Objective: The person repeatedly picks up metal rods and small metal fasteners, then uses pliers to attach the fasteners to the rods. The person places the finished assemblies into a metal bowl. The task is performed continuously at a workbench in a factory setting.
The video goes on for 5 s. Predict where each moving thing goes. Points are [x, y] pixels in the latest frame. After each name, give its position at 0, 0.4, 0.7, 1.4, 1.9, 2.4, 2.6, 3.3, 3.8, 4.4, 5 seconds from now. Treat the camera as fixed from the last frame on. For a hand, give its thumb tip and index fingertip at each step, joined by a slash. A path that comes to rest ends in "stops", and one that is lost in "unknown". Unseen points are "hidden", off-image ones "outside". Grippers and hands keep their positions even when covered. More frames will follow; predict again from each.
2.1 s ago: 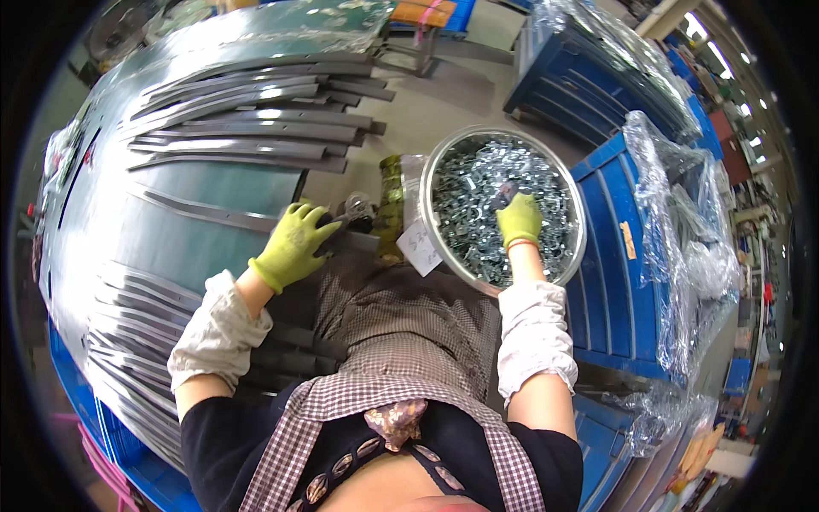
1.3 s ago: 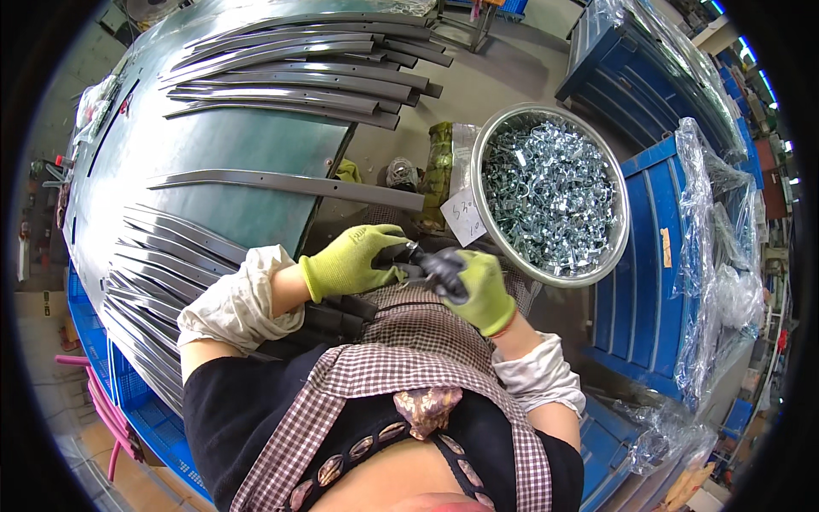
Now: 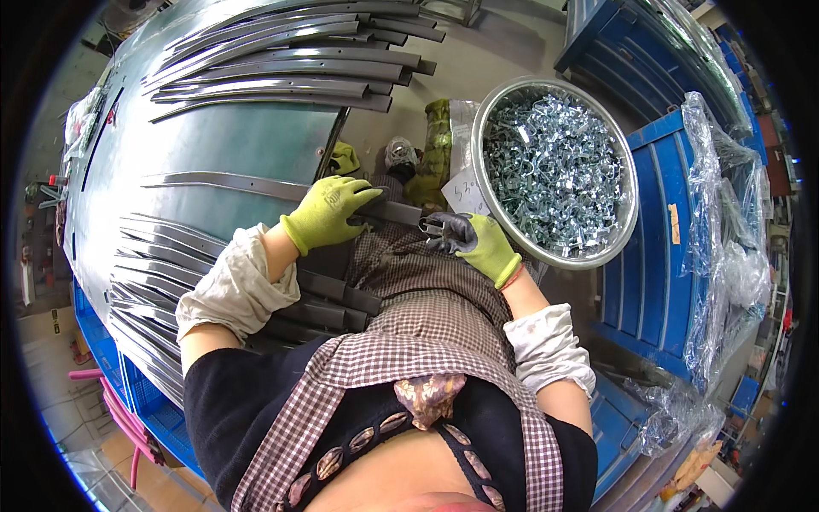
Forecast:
long curved dark metal strip: [279, 189] [284, 189] [286, 189] [282, 191] [246, 247] hidden hidden hidden hidden hidden hidden
long curved dark metal strip: [271, 97] [271, 97] [271, 97] [271, 97] [271, 97] [271, 97] [248, 93] [293, 171] stops
small metal pliers: [438, 228] [439, 211] [442, 228] [437, 232] [529, 175] [536, 173] [554, 171] [435, 241] [437, 235] [446, 211] [446, 231]
left hand: [359, 230]/[379, 192] [363, 235]/[387, 199] [366, 229]/[386, 191] [368, 230]/[383, 198] [340, 278]/[357, 240] [305, 108]/[306, 71] [309, 120]/[319, 84] [390, 275]/[416, 245] [394, 247]/[413, 227] [367, 225]/[389, 190] [367, 223]/[386, 188]
right hand: [440, 244]/[431, 219] [449, 231]/[448, 216] [470, 250]/[459, 231] [443, 249]/[442, 232] [517, 183]/[528, 169] [534, 189]/[536, 183] [548, 186]/[546, 174] [430, 266]/[424, 252] [426, 260]/[436, 233] [442, 227]/[443, 212] [468, 245]/[456, 236]

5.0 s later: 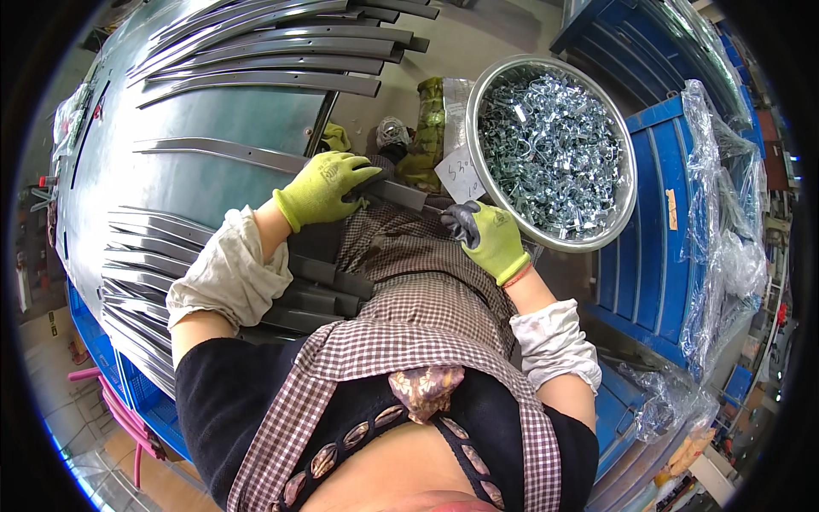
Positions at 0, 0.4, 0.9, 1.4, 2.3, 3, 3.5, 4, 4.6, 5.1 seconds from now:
long curved dark metal strip: [279, 160] [274, 161] [270, 169] [243, 250] hidden hidden hidden hidden hidden hidden
long curved dark metal strip: [258, 78] [258, 78] [258, 78] [258, 78] [275, 149] [285, 154] stops
small metal pliers: [440, 212] [441, 213] [443, 220] [526, 118] [483, 220] [441, 247] [411, 277] [423, 266] [445, 231] [439, 205]
left hand: [358, 205]/[377, 169] [358, 204]/[378, 168] [352, 214]/[371, 181] [286, 205]/[310, 180] [366, 229]/[385, 189] [379, 260]/[402, 228] [387, 263]/[402, 228] [378, 263]/[402, 249] [392, 245]/[411, 229] [353, 208]/[376, 175]
right hand: [463, 227]/[450, 217] [460, 231]/[449, 218] [454, 225]/[459, 217] [518, 135]/[519, 126] [476, 228]/[469, 211] [422, 260]/[415, 239] [422, 259]/[413, 240] [415, 265]/[414, 225] [432, 256]/[431, 223] [433, 217]/[428, 198]

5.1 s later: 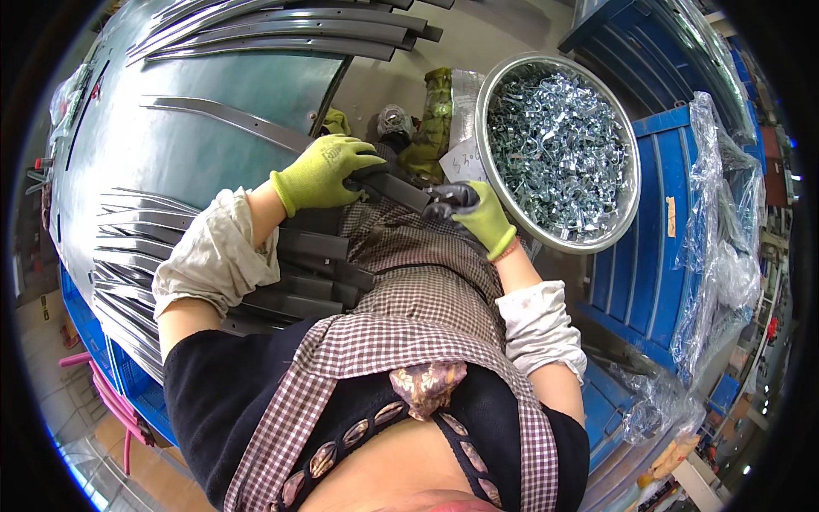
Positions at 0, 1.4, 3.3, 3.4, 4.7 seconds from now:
long curved dark metal strip: [271, 45] [271, 45] [278, 117] stops
small metal pliers: [443, 197] [439, 204] [576, 153] [572, 154] [412, 272]
left hand: [354, 196]/[379, 163] [352, 186]/[375, 156] [364, 165]/[378, 132] [364, 166]/[378, 133] [415, 227]/[401, 216]
right hand: [436, 210]/[432, 190] [450, 217]/[459, 209] [562, 162]/[556, 150] [560, 162]/[555, 151] [414, 260]/[435, 198]

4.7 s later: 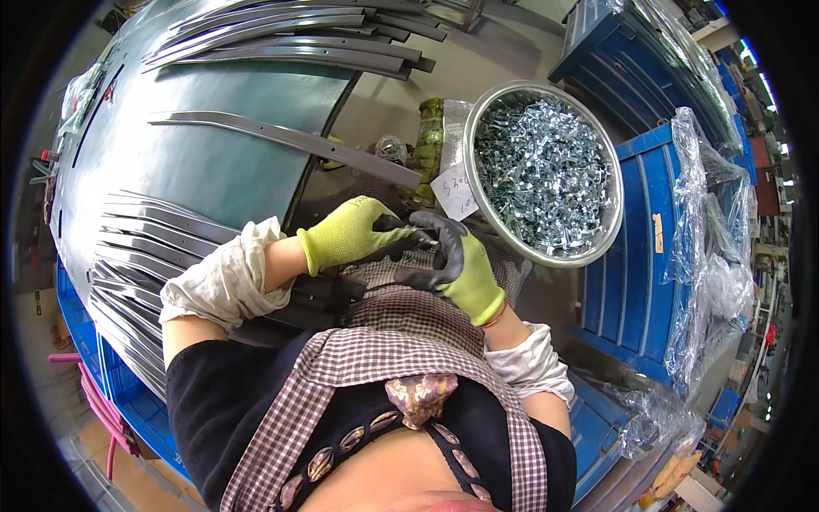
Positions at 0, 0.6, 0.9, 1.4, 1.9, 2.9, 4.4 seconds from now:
small metal pliers: [403, 282] [436, 222] [432, 205] [432, 219] [427, 220] [433, 208] [543, 166]
left hand: [406, 241]/[394, 231] [384, 217]/[389, 189] [354, 195]/[373, 159] [353, 208]/[375, 175] [355, 205]/[375, 174] [356, 201]/[374, 168] [320, 92]/[323, 64]
right hand: [404, 270]/[424, 213] [419, 242]/[431, 203] [427, 223]/[429, 193] [432, 224]/[422, 202] [419, 227]/[420, 200] [438, 220]/[438, 207] [540, 175]/[544, 171]

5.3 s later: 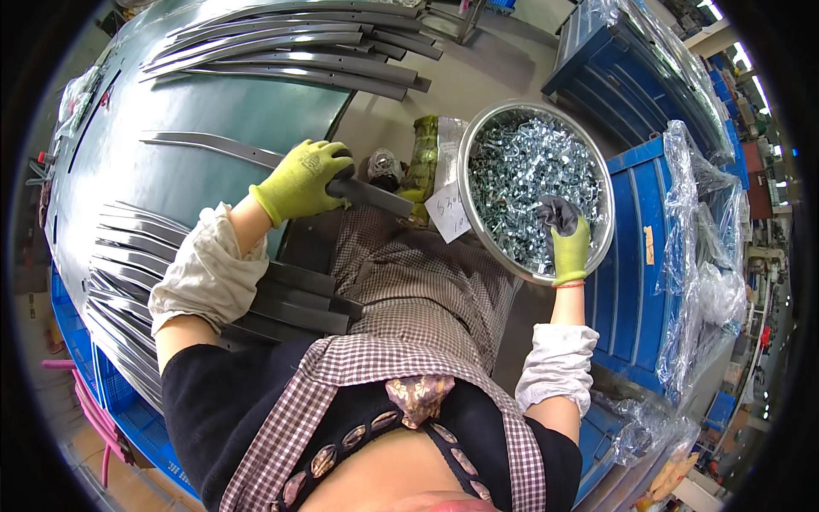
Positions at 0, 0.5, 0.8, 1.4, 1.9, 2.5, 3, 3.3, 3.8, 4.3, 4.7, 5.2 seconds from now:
long curved dark metal strip: [271, 160] [281, 164] [281, 164] [281, 164] [280, 165] [279, 165] [278, 166] [274, 166] [237, 253] hidden hidden hidden
long curved dark metal strip: hidden hidden hidden hidden hidden hidden hidden hidden hidden [280, 69] [269, 132] [283, 173]
small metal pliers: [553, 211] [411, 258] [418, 259] [427, 231] [425, 220] [421, 232] [419, 229] [473, 235] [517, 201] [534, 211] [519, 216] [507, 242]
left hand: [341, 202]/[352, 170] [372, 279]/[393, 254] [373, 273]/[390, 256] [362, 225]/[387, 196] [348, 220]/[367, 187] [347, 214]/[368, 184] [350, 218]/[366, 188] [346, 208]/[365, 179] [300, 233]/[322, 215] [324, 93]/[337, 64] [315, 161]/[334, 136] [336, 184]/[347, 168]
right hand: [544, 218]/[547, 206] [399, 268]/[389, 245] [403, 282]/[395, 241] [419, 246]/[423, 224] [421, 232]/[418, 215] [429, 246]/[427, 238] [420, 240]/[422, 237] [466, 233]/[475, 230] [507, 199]/[515, 200] [527, 215]/[527, 201] [501, 219]/[500, 201] [492, 240]/[486, 222]

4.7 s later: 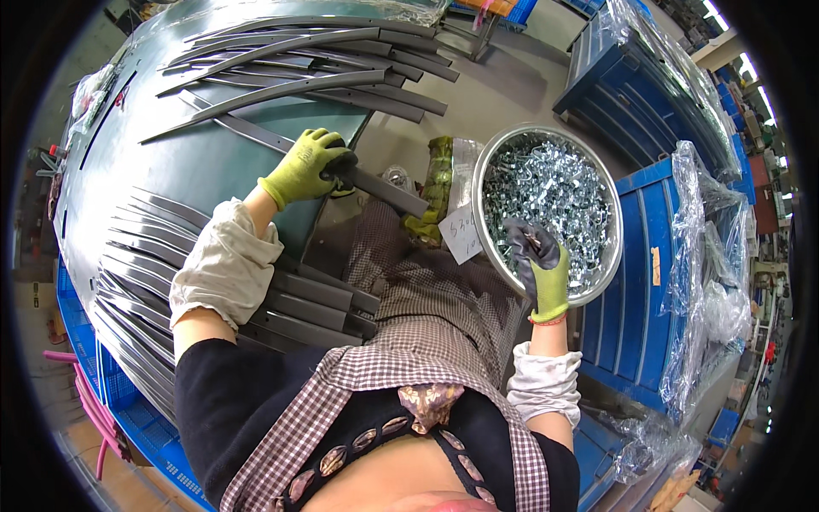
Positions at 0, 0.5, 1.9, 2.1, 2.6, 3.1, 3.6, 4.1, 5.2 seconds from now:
long curved dark metal strip: [288, 148] [300, 190] [313, 200] [311, 203] [312, 196] [308, 193] [286, 197] [267, 242] hidden
long curved dark metal strip: [262, 95] [262, 95] [262, 95] [262, 95] [262, 95] [262, 95] [262, 95] [242, 126] [312, 196]
small metal pliers: [531, 241] [519, 266] [446, 260] [444, 260] [450, 263] [436, 258] [548, 226] [546, 231] [452, 291]
left hand: [333, 179]/[351, 155] [353, 203]/[364, 187] [366, 250]/[389, 218] [363, 255]/[385, 226] [366, 244]/[387, 209] [361, 244]/[383, 214] [290, 181]/[286, 171] [289, 134]/[286, 111] [389, 308]/[410, 283]
right hand: [513, 243]/[513, 226] [504, 264]/[499, 247] [430, 280]/[441, 256] [433, 270]/[437, 263] [466, 282]/[458, 267] [442, 271]/[444, 266] [523, 241]/[545, 218] [537, 231]/[539, 229] [439, 303]/[429, 275]

